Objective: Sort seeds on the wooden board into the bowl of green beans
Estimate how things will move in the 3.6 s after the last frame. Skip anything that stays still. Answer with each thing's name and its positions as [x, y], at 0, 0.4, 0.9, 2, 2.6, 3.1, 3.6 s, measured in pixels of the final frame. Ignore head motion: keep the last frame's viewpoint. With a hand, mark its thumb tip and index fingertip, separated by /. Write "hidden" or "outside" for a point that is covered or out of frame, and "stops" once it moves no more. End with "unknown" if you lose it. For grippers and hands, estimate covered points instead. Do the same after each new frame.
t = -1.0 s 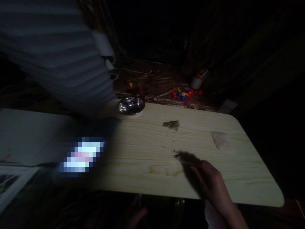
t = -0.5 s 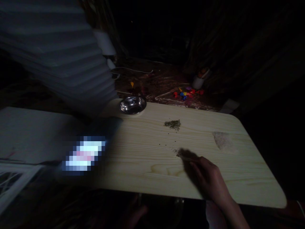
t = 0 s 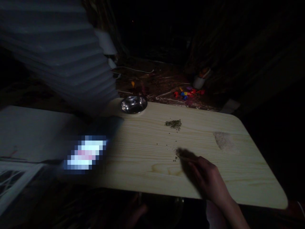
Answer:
small spoon: [187, 159] [185, 162] [182, 167] [175, 176] [162, 188] [178, 169] [178, 166]
right hand: [192, 167]/[186, 163] [191, 169]/[185, 167] [189, 176]/[182, 170] [184, 183]/[177, 179] [172, 194]/[162, 191] [187, 177]/[180, 171] [185, 174]/[178, 170]

